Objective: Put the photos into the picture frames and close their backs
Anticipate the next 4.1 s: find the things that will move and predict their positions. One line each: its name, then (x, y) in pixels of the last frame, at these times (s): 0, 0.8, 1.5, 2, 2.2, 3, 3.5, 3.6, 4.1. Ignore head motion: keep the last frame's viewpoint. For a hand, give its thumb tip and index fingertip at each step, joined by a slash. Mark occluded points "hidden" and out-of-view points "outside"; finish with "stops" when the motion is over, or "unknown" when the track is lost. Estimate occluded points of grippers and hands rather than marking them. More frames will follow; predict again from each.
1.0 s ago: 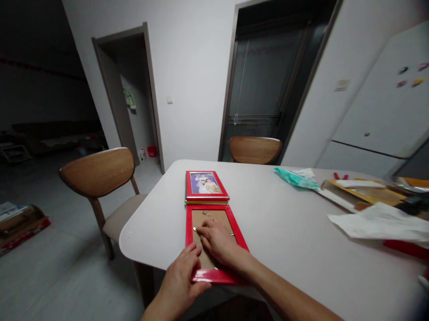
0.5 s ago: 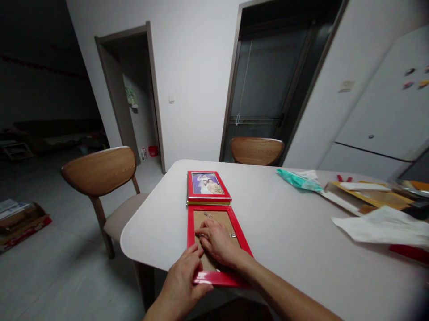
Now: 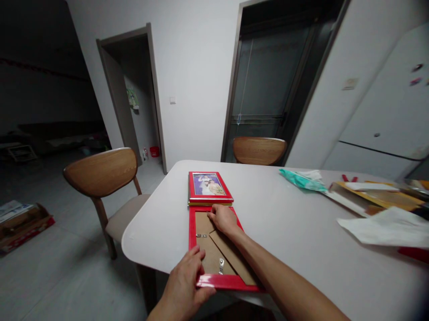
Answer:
red picture frame with red-dress couple photo: (220, 244) (219, 246) (226, 234) (288, 242) stops
red picture frame for purple wedding photo: (208, 185) (208, 185) (208, 185) (208, 185) (208, 185) (209, 185) (215, 209) (218, 211) (211, 244)
purple wedding photo with paper backing: (208, 185) (208, 185) (208, 185) (208, 185) (208, 185) (208, 184) (215, 208) (218, 209) hidden
left hand: (211, 290)/(210, 268) (219, 296)/(225, 270) (207, 244)/(192, 224) (264, 271)/(263, 249) (266, 265)/(268, 249) (199, 207)/(194, 194) (201, 231)/(196, 219) (209, 239)/(201, 221) (197, 238)/(195, 219)
right hand: (209, 212)/(212, 216) (246, 227)/(241, 223) (253, 230)/(254, 217) (313, 236)/(301, 225) (312, 235)/(304, 226) (226, 195)/(224, 193) (239, 213)/(232, 207) (244, 215)/(237, 202) (215, 295)/(200, 257)

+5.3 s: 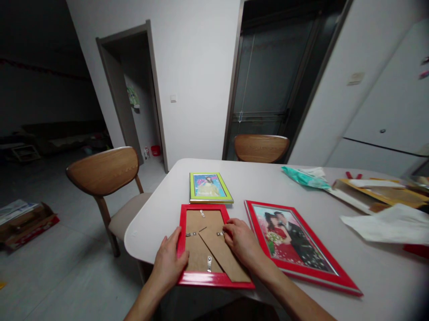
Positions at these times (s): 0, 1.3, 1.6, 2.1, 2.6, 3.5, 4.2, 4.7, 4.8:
red picture frame for purple wedding photo: (210, 243) (210, 245) (210, 245) (209, 245) (209, 244) (220, 256) (219, 245) (220, 243) (221, 242)
brown backing board of red frame: (210, 243) (210, 243) (210, 243) (210, 243) (210, 243) (211, 237) (168, 241) (165, 246) (151, 246)
left hand: (185, 249)/(182, 227) (185, 252)/(182, 230) (184, 252)/(182, 230) (184, 251)/(182, 231) (184, 251)/(183, 231) (192, 237)/(193, 236) (151, 236)/(148, 231) (159, 240)/(156, 228) (182, 249)/(179, 231)
right hand: (226, 232)/(221, 232) (204, 217)/(203, 219) (203, 217)/(200, 214) (190, 229)/(192, 231) (211, 270)/(206, 266) (217, 241)/(209, 224) (237, 234)/(234, 225) (240, 226)/(241, 209) (239, 224)/(239, 209)

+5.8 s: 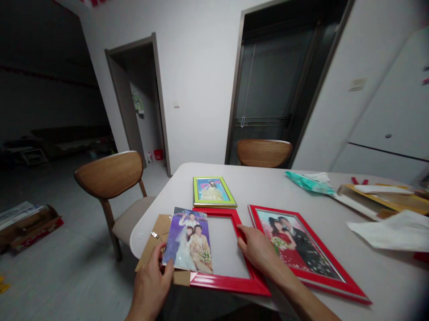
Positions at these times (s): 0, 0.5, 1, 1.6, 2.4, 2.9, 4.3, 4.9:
brown backing board of red frame: (158, 244) (158, 244) (158, 244) (158, 244) (158, 244) (158, 244) (221, 243) (219, 245)
purple wedding photo with paper backing: (189, 239) (193, 241) (191, 238) (200, 230) (222, 242) (221, 244) hidden hidden
left hand: (170, 260)/(168, 245) (177, 264)/(178, 247) (199, 271)/(204, 243) (187, 235)/(185, 221) (209, 274)/(210, 250) (193, 279)/(195, 252) (218, 274)/(212, 252) (218, 295)/(210, 271)
right hand: (240, 236)/(236, 228) (240, 237)/(236, 228) (211, 242)/(207, 221) (217, 229)/(214, 219) (235, 229)/(226, 222) (232, 231)/(234, 227) (240, 269)/(230, 254) (235, 241)/(231, 239)

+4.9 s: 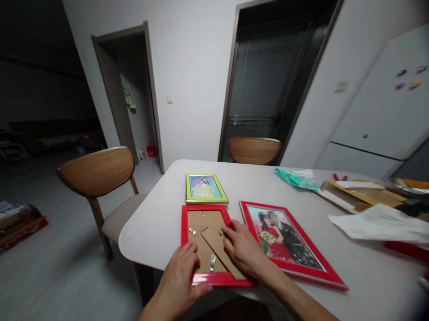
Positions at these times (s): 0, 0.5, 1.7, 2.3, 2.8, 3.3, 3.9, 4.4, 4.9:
red picture frame for purple wedding photo: (212, 242) (211, 243) (209, 244) (210, 243) (212, 242) (239, 231) (295, 231) (287, 233) (287, 233)
brown backing board of red frame: (211, 241) (211, 241) (211, 241) (211, 241) (211, 241) (219, 216) hidden hidden hidden
purple wedding photo with paper backing: hidden hidden hidden hidden hidden hidden (300, 229) (287, 232) (287, 232)
left hand: (208, 291)/(201, 268) (206, 291)/(201, 271) (205, 293)/(199, 277) (205, 293)/(199, 276) (211, 294)/(212, 269) (234, 266)/(214, 244) (271, 255)/(260, 232) (230, 240)/(221, 222) (201, 235)/(198, 221)
right hand: (226, 237)/(222, 235) (225, 245)/(216, 240) (192, 237)/(191, 242) (200, 210)/(204, 215) (221, 212)/(217, 211) unknown

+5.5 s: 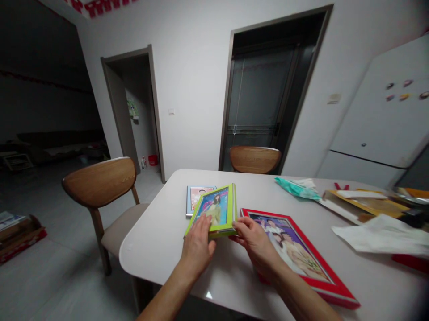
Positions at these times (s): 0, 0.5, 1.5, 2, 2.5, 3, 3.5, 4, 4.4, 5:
green picture frame: (214, 212) (208, 248) (211, 259) stops
brown backing board of green frame: hidden (209, 249) (210, 258) stops
left hand: (212, 241)/(212, 217) (194, 245)/(190, 234) (197, 305)/(188, 261) (198, 309)/(191, 292) (197, 308)/(190, 293) (199, 308)/(191, 293) (201, 308)/(191, 293) (201, 304)/(192, 290) stops
right hand: (232, 220)/(233, 223) (213, 243)/(211, 226) (225, 246)/(218, 238) (217, 249)/(210, 246) (218, 248)/(213, 249) (232, 251)/(224, 246) (224, 248)/(220, 243) (214, 282)/(208, 286) (210, 271)/(205, 274) (197, 239)/(197, 243)

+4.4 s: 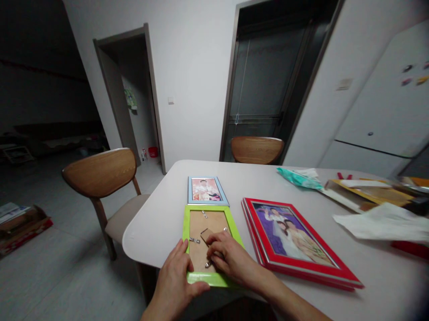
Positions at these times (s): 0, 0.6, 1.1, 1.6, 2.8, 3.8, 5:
green picture frame: (213, 243) (212, 243) (213, 242) (213, 243) (216, 242) (218, 234) (216, 242)
brown backing board of green frame: (212, 242) (212, 242) (212, 242) (212, 242) (166, 235) (151, 245) (151, 245)
photo of woman in yellow dress: hidden hidden hidden hidden (214, 240) (209, 226) (186, 239)
left hand: (201, 289)/(194, 275) (204, 290)/(195, 273) (206, 288)/(195, 273) (206, 288)/(195, 272) (153, 236)/(152, 227) (223, 256)/(222, 231) (177, 265)/(176, 242)
right hand: (211, 257)/(206, 260) (198, 228)/(198, 231) (205, 215)/(205, 217) (205, 218)/(202, 214) (226, 232)/(225, 221) (229, 217)/(231, 199) (216, 239)/(211, 228)

